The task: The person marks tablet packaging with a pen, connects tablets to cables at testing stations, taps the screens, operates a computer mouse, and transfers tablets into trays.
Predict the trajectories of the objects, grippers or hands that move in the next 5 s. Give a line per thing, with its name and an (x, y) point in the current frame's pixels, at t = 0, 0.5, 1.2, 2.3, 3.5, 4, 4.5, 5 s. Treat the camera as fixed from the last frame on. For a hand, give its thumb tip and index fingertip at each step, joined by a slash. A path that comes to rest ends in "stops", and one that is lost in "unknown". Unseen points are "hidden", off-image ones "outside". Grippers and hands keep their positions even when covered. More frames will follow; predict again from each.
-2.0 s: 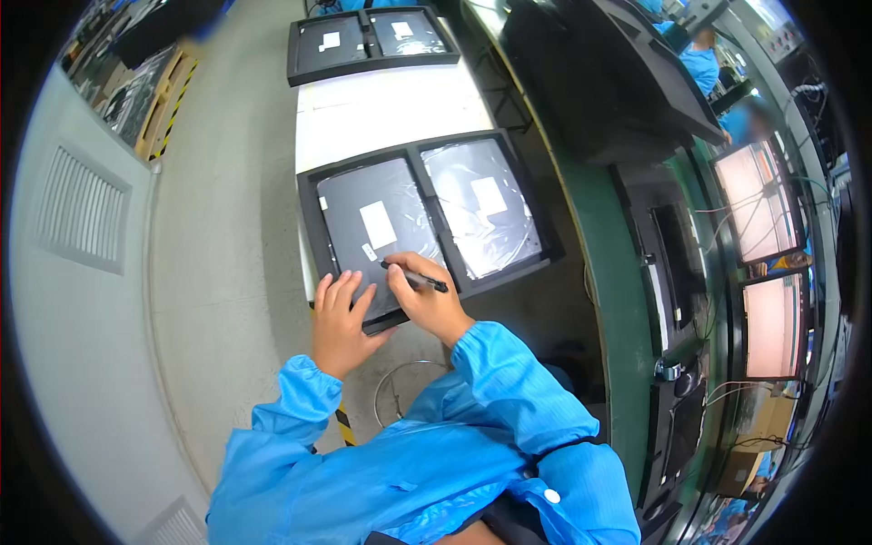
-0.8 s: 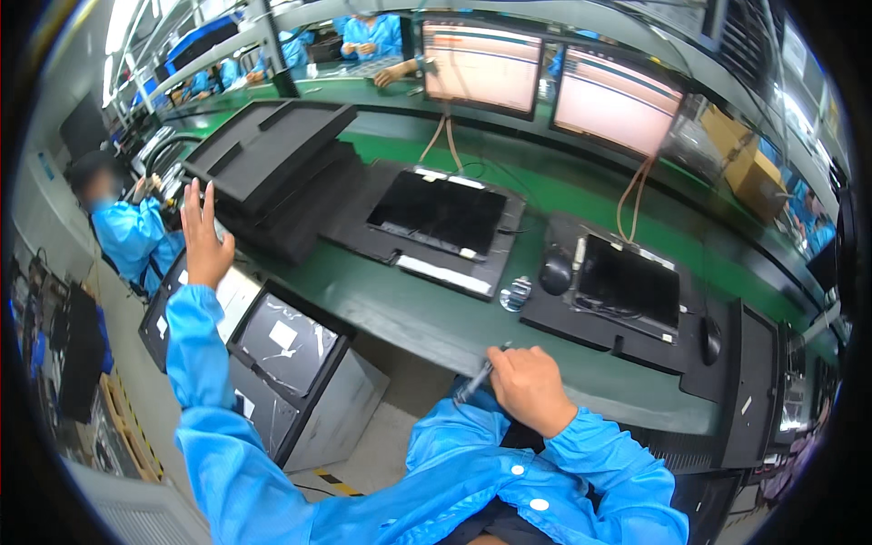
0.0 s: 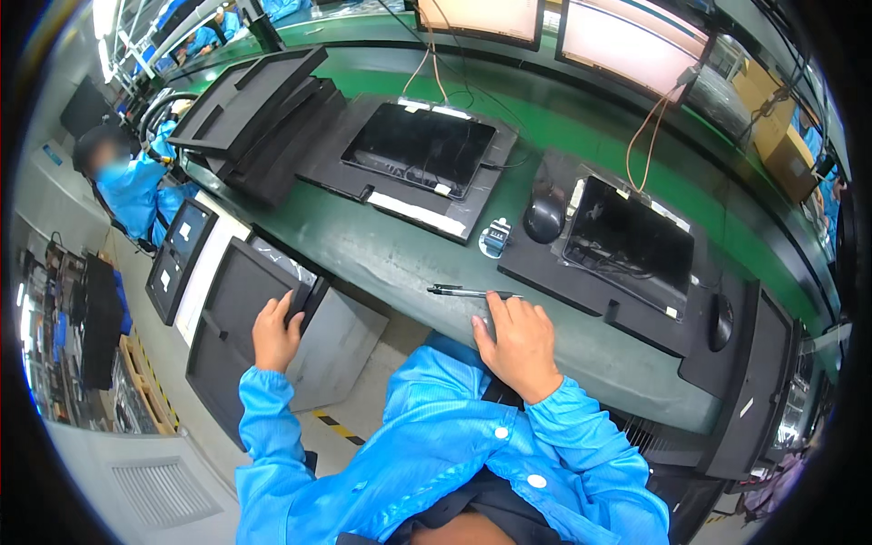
black foam tray: (243, 341) (248, 324) stops
black tablet in film: (418, 149) (418, 149) (418, 149) (465, 187) (806, 363) (806, 363) (806, 363) hidden
black tablet in film: hidden hidden (809, 393) (809, 393) (790, 419) (786, 358) (353, 241) (335, 197)
black computer mouse: (545, 214) (545, 214) (545, 214) (545, 214) (545, 214) (545, 214) (540, 216) (533, 199)
left hand: (300, 318)/(291, 294) (316, 304)/(308, 281) (365, 282)/(363, 262) (406, 234)/(428, 210) (598, 414)/(608, 407) (639, 342)/(662, 361) (340, 287)/(341, 255) (341, 255)/(336, 227)
right hand: (479, 326)/(492, 301) (482, 326)/(495, 301) (516, 279)/(525, 254) (515, 214)/(549, 181) (770, 420)/(784, 422) (765, 429)/(773, 411) (535, 227)/(557, 188) (517, 226)/(534, 192)

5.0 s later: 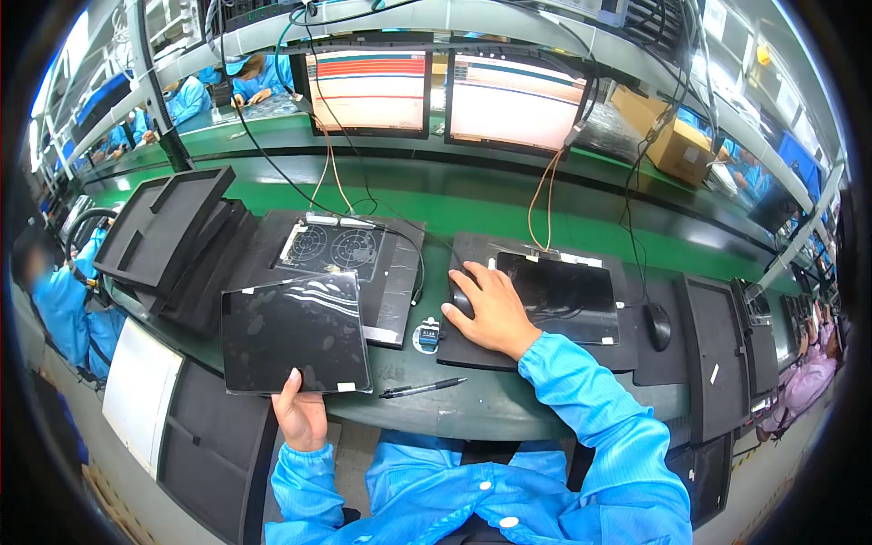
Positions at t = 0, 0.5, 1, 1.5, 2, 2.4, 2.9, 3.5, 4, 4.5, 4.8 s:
black tablet in film: (294, 334) (295, 332) (290, 335) (285, 334) (288, 333) (290, 333) (322, 265) (337, 261) (332, 283) stops
black cable with plug: (417, 293) (417, 293) (376, 305) (347, 307) (352, 316) (361, 315) (396, 253) (402, 294) stops
left hand: (294, 378)/(282, 351) (292, 374)/(285, 350) (293, 373)/(284, 351) (288, 374)/(285, 352) (289, 374)/(286, 351) (298, 373)/(290, 351) (324, 270)/(333, 266) (291, 271)/(271, 251) (282, 294)/(265, 271) (277, 291)/(260, 275) (319, 355)/(285, 300)
right hand: (450, 313)/(457, 277) (429, 290)/(424, 272) (393, 279)/(389, 263) (354, 316)/(349, 305) (358, 316)/(360, 310) (364, 320)/(369, 315) (370, 314)/(389, 263) (380, 320)/(386, 271) (377, 344)/(378, 296) (372, 350)/(375, 300) (506, 263)/(516, 246)

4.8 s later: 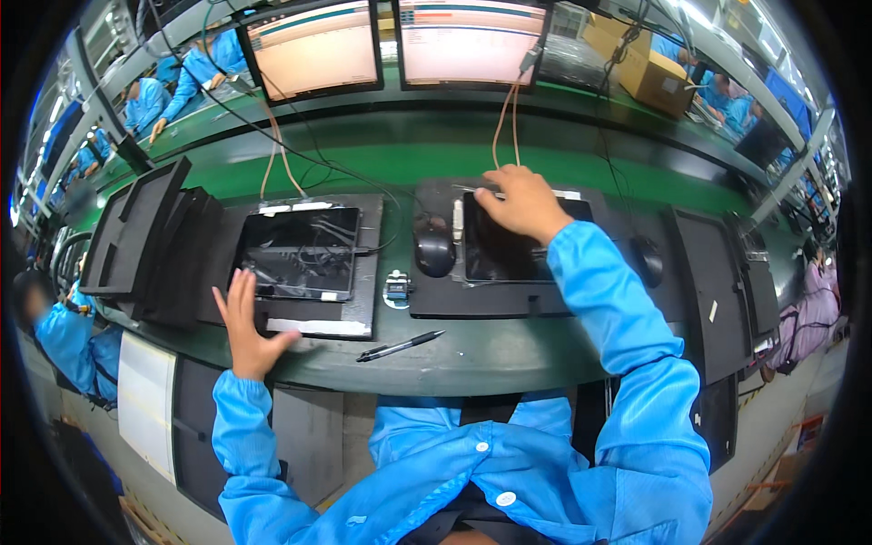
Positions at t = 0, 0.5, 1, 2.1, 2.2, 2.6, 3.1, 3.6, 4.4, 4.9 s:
black foam tray with white label: (708, 293) (708, 293) (708, 293) (708, 293) (708, 293) (708, 293) (708, 293) (725, 271) (118, 227) (121, 228)
left hand: (295, 327)/(252, 277) (323, 344)/(292, 293) (333, 346)/(297, 293) (453, 372)/(456, 349) (451, 371)/(454, 348) (448, 372)/(446, 348) (428, 362)/(429, 345) (485, 382)/(475, 344) (91, 276)/(103, 286) (484, 431)/(488, 419)
right hand: (472, 204)/(483, 185) (496, 210)/(510, 177) (497, 230)/(511, 195) (571, 350)/(584, 308) (571, 349)/(583, 308) (582, 328)/(601, 296) (611, 333)/(628, 312) (701, 379)/(713, 371) (436, 425)/(429, 412) (515, 349)/(507, 338)

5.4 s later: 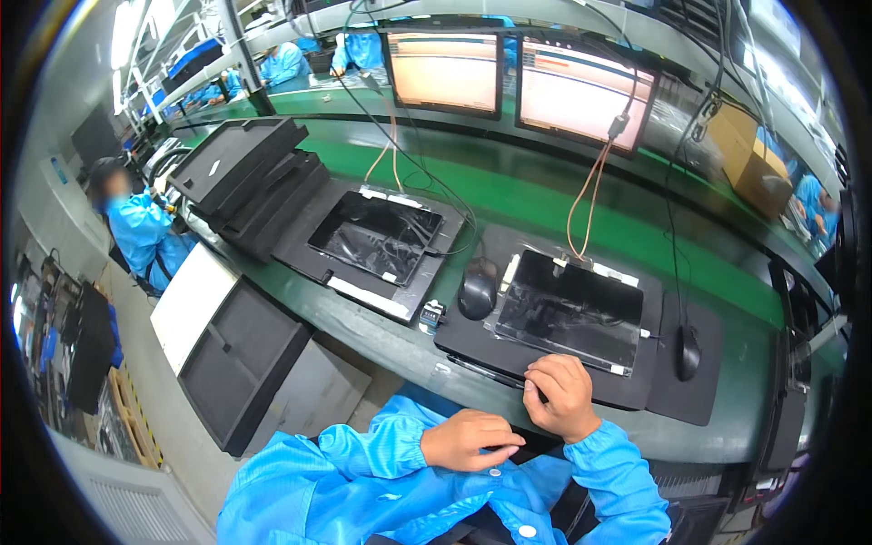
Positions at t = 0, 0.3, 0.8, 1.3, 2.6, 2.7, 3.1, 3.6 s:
black tablet in film: (570, 311) (570, 311) (570, 311) (570, 311) (570, 311) (570, 311) (574, 313) (525, 309)
left hand: (509, 449)/(519, 441) (517, 419)/(526, 411) (541, 402)/(559, 387) (540, 381)/(557, 376) (541, 397)/(556, 368) (541, 396)/(556, 367) (573, 408)/(577, 401) (490, 360)/(498, 341)
right hand: (533, 385)/(533, 380) (527, 387)/(530, 379) (667, 365)/(668, 367) (674, 361)/(672, 361) (640, 349)/(643, 333) (638, 347)/(641, 334) (652, 341)/(655, 331) (662, 375)/(680, 341)

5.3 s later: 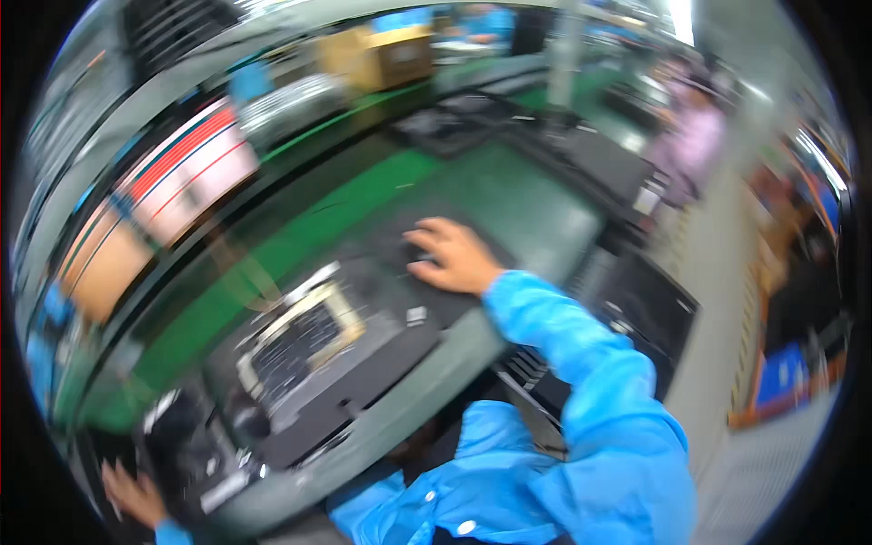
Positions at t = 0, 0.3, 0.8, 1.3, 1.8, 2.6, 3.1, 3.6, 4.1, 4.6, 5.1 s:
black foam tray: (456, 123) (456, 123) (456, 123) (456, 123) (430, 129) (451, 142) (512, 210) stops
black tablet in film: (391, 145) (391, 145) (391, 145) (391, 145) (407, 137) (454, 125) (482, 172) (485, 170) (444, 202) (284, 442) (270, 465)
black tablet in film: (444, 118) (444, 118) (444, 118) (444, 118) (458, 117) (454, 143) (549, 233) stops
black cable with white plug: (416, 316) (416, 316) (416, 316) (416, 316) (416, 316) (416, 316) (416, 316) (416, 316) (416, 316) (414, 320) (307, 413)
left hand: (134, 481)/(119, 470) (166, 491)/(161, 485) (336, 460)/(334, 455) (337, 463)/(334, 456) (328, 466)/(326, 459) (325, 474)/(324, 469) (327, 470)/(327, 467) (338, 467)/(334, 462) (322, 457)/(313, 409) (289, 489)/(281, 456) (266, 508)/(256, 483)
right hand: (421, 270)/(417, 240) (428, 269)/(419, 241) (432, 269)/(421, 243) (431, 269)/(421, 244) (395, 186)/(402, 168) (500, 169)/(498, 155) (572, 208)/(567, 203) (522, 160)/(523, 174) (500, 162)/(489, 172) (423, 319)/(412, 308) (327, 419)/(312, 404)

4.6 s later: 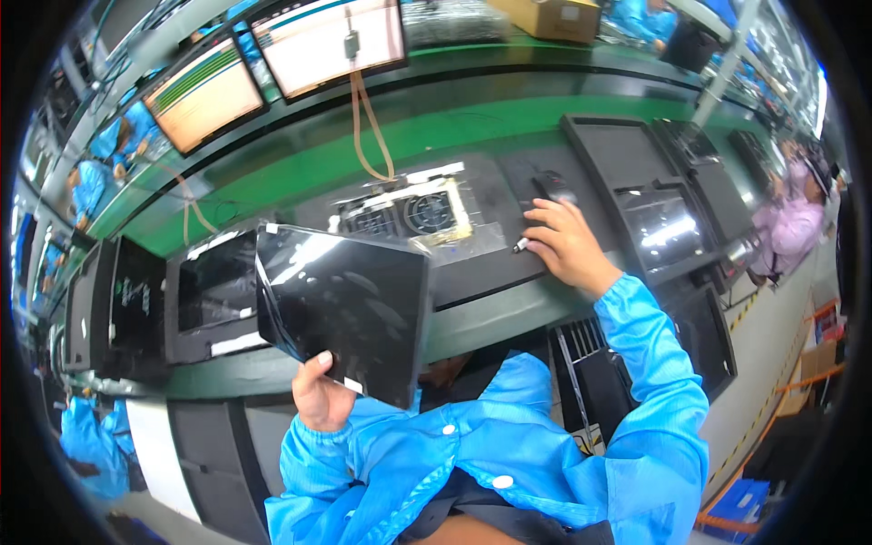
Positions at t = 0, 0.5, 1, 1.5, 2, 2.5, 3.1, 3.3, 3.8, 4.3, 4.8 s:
black tablet in film: (218, 282) (218, 282) (218, 282) (218, 282) (218, 282) (218, 282) (218, 282) (218, 282) (224, 285) (213, 291) (212, 435)
black tablet in film: (343, 311) (313, 330) (366, 379) (369, 381) (390, 365) (436, 217) (414, 230) (412, 230) (414, 218) stops
black cable with white plug: (522, 245) (402, 282) (397, 342) (400, 342) (442, 307) (521, 206) (496, 206) (496, 206) (496, 206) hidden hidden
left hand: (327, 359)/(334, 323) (288, 372)/(290, 343) (328, 412)/(325, 393) (338, 410)/(334, 394) (366, 380)/(366, 361) (338, 239)/(323, 208) (376, 302)/(348, 252) (380, 299)/(350, 250) (253, 333)/(215, 295) (209, 319)/(201, 303) (189, 453)/(190, 446)
right hand: (530, 248)/(525, 234) (421, 296)/(412, 275) (423, 344)/(402, 334) (429, 342)/(406, 338) (469, 314)/(469, 288) (523, 215)/(505, 217) (489, 266)/(487, 225) (488, 266)/(486, 226) (276, 269)/(278, 253) (251, 267)/(240, 234) (319, 271)/(316, 235)

